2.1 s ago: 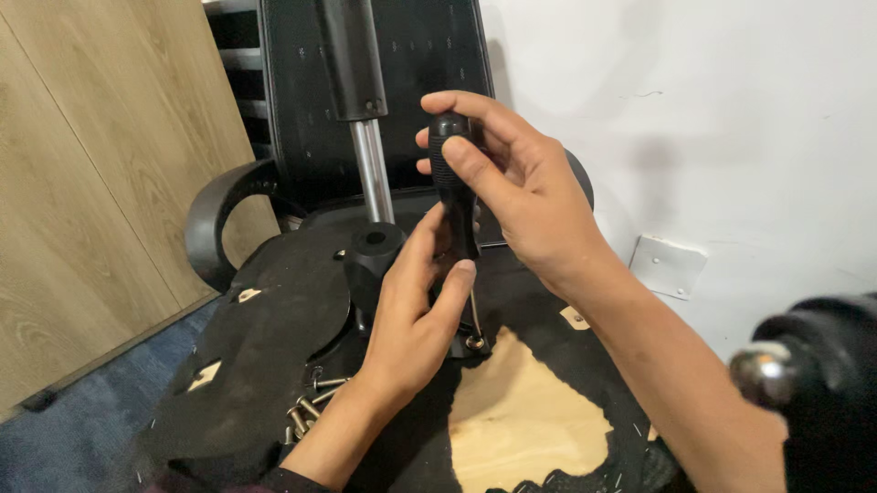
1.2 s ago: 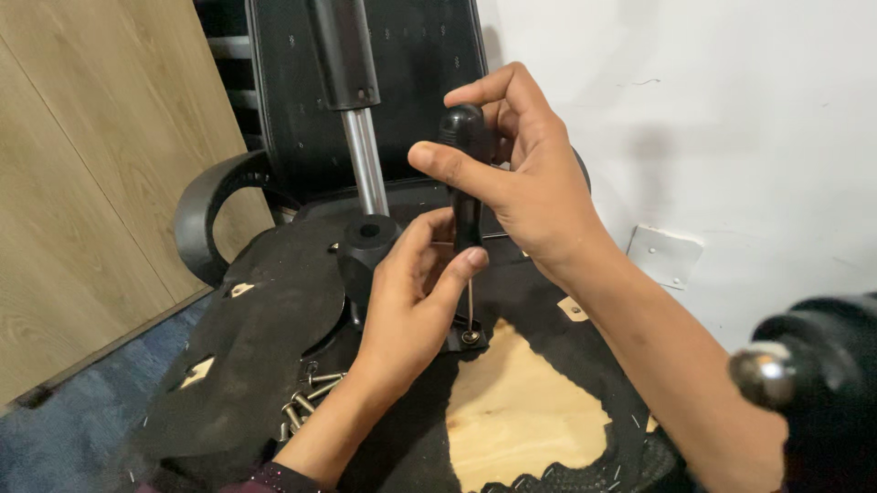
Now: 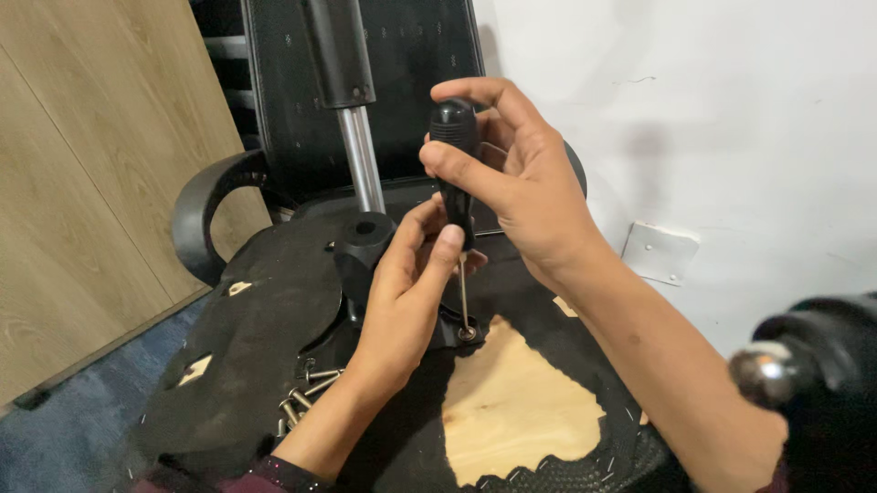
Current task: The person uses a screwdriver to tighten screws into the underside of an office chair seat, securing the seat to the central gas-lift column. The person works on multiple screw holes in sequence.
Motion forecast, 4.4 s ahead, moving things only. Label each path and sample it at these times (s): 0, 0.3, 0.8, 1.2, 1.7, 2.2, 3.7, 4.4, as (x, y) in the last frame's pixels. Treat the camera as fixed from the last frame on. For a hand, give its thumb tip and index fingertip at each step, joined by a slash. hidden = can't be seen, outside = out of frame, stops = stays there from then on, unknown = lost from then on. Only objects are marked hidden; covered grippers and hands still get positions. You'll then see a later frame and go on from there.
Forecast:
black-handled screwdriver: (458, 205) (467, 205) (476, 205) (461, 198) (472, 194) (468, 195) (455, 198) (456, 197)
left hand: (451, 235)/(460, 202) (457, 230)/(477, 213) (473, 247)/(475, 232) (444, 236)/(462, 206) (482, 282)/(471, 273) (482, 283)/(491, 262) (473, 293)/(474, 285) (465, 290)/(466, 287)
right hand: (427, 153)/(438, 94) (452, 133)/(428, 117) (442, 164)/(463, 139) (456, 202)/(439, 193) (452, 207)/(455, 198) (467, 225)/(450, 217) (473, 232)/(447, 210) (487, 216)/(441, 221)

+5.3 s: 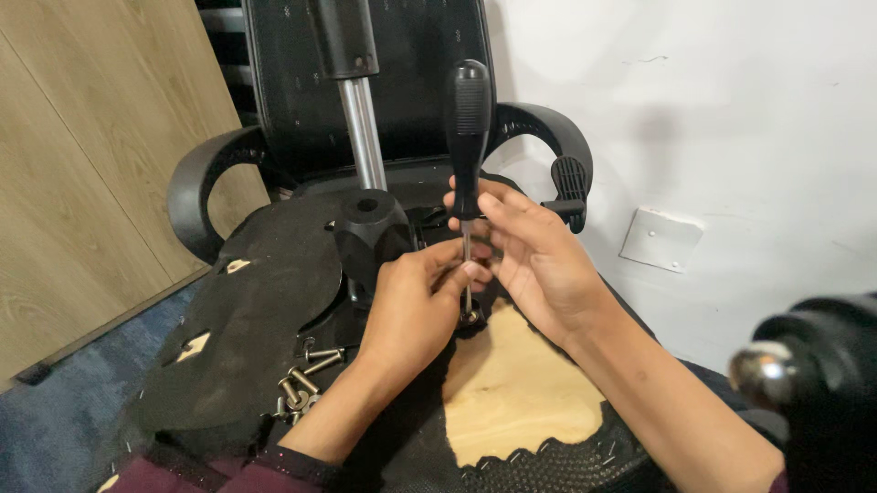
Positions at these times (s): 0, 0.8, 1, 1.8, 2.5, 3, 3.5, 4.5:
black-handled screwdriver: (466, 173) (466, 172) (487, 172) (485, 175) (476, 178) (470, 179) (466, 175) (493, 176)
left hand: (475, 268)/(486, 253) (471, 251)/(471, 249) (486, 257)/(482, 249) (483, 270)/(474, 260) (485, 265)/(478, 260) (481, 272)/(479, 258) (476, 269)/(482, 261) (488, 268)/(479, 256)
right hand: (491, 201)/(463, 189) (482, 205)/(459, 189) (475, 210)/(472, 192) (468, 215)/(483, 202) (475, 216)/(476, 203) (473, 224)/(481, 203) (482, 208)/(451, 197) (475, 220)/(497, 206)

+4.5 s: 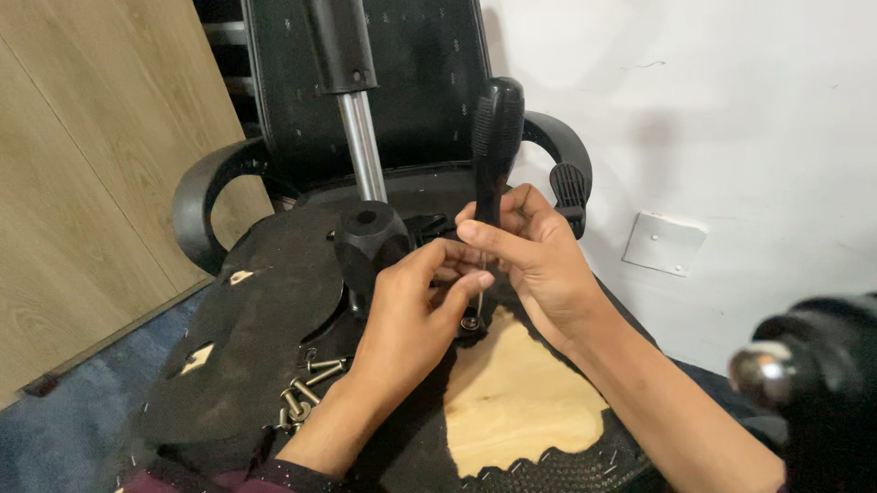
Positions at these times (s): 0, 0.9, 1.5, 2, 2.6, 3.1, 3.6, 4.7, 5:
black-handled screwdriver: (489, 185) (486, 176) (471, 182) (458, 182) (462, 184) (462, 180) (454, 187) (469, 179) (478, 184)
left hand: (486, 276)/(477, 264) (477, 262)/(472, 250) (473, 267)/(470, 262) (470, 271)/(475, 265) (479, 282)/(484, 276) (473, 275)/(481, 271) (478, 282)/(485, 270) (466, 265)/(478, 255) (475, 272)/(488, 265)
right hand: (472, 228)/(494, 214) (481, 212)/(451, 190) (484, 211)/(448, 198) (451, 220)/(447, 205) (439, 206)/(450, 192) (449, 211)/(432, 203) (443, 220)/(431, 209) (424, 221)/(431, 198) (456, 200)/(448, 168)

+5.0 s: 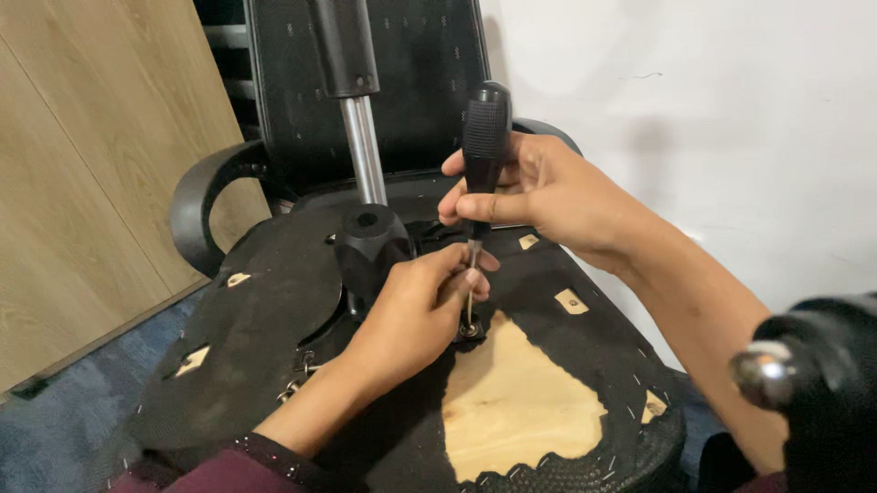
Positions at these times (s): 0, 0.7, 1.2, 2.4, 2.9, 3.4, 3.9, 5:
black-handled screwdriver: (481, 188) (470, 198) (482, 194) (477, 187) (471, 185) (481, 186) (472, 187) (461, 189)
left hand: (476, 275)/(489, 268) (477, 268)/(490, 222) (480, 256)/(474, 208) (476, 272)/(476, 231) (474, 275)/(488, 253) (477, 275)/(489, 269) stops
right hand: (460, 203)/(451, 171) (464, 143)/(424, 79) (429, 138)/(484, 100) (439, 136)/(467, 81) (452, 136)/(440, 77) (483, 132)/(455, 84) (432, 139)/(463, 96) (440, 144)/(434, 82)

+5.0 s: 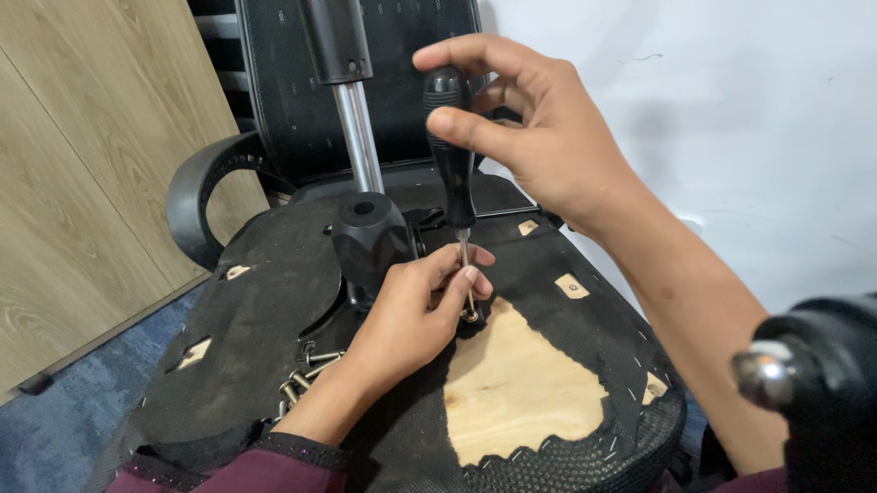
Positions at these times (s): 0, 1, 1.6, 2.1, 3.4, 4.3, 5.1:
black-handled screwdriver: (456, 179) (482, 190) (456, 191) (463, 193) (463, 198) (471, 191) (464, 187)
left hand: (474, 270)/(489, 262) (482, 293)/(489, 279) (475, 289)/(488, 279) (473, 285)/(493, 281) (472, 301)/(485, 289) (476, 291)/(492, 280) (475, 298)/(483, 285)
right hand: (433, 134)/(426, 71) (433, 110)/(513, 80) (429, 148)/(426, 97) (439, 152)/(424, 63) (410, 145)/(459, 85) (424, 135)/(439, 83) (417, 132)/(437, 76)

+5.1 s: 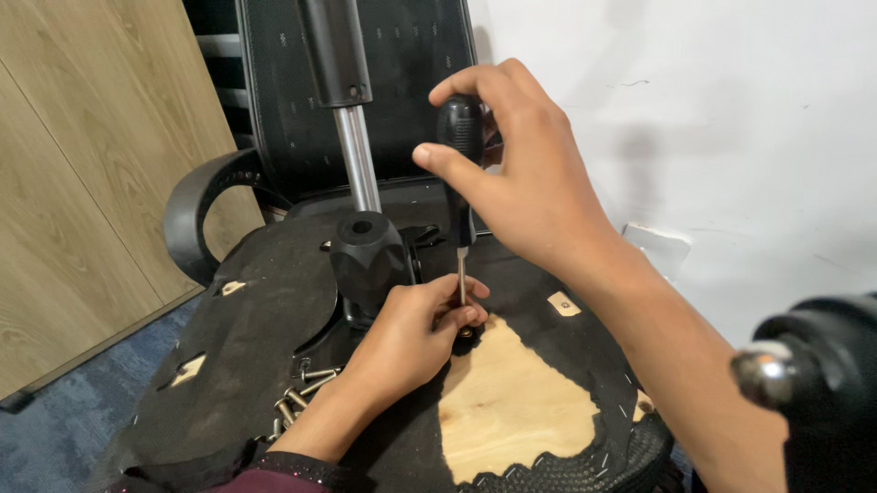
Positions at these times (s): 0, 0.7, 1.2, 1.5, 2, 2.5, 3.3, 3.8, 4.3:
black-handled screwdriver: (460, 204) (451, 205) (471, 206) (464, 205) (458, 202) (461, 203) (473, 199) (478, 202) (473, 197)
left hand: (472, 311)/(479, 299) (479, 313)/(480, 304) (471, 315)/(481, 313) (479, 301)/(484, 292) (466, 284)/(478, 285) (469, 279)/(475, 277) (476, 281)/(482, 279) (476, 282)/(484, 280) (472, 280)/(477, 276)
right hand: (416, 154)/(435, 101) (424, 157)/(445, 112) (459, 158)/(437, 90) (431, 167)/(462, 120) (435, 164)/(429, 108) (457, 158)/(446, 103) (460, 123)/(450, 75) (464, 108)/(449, 74) (511, 99)/(480, 96)

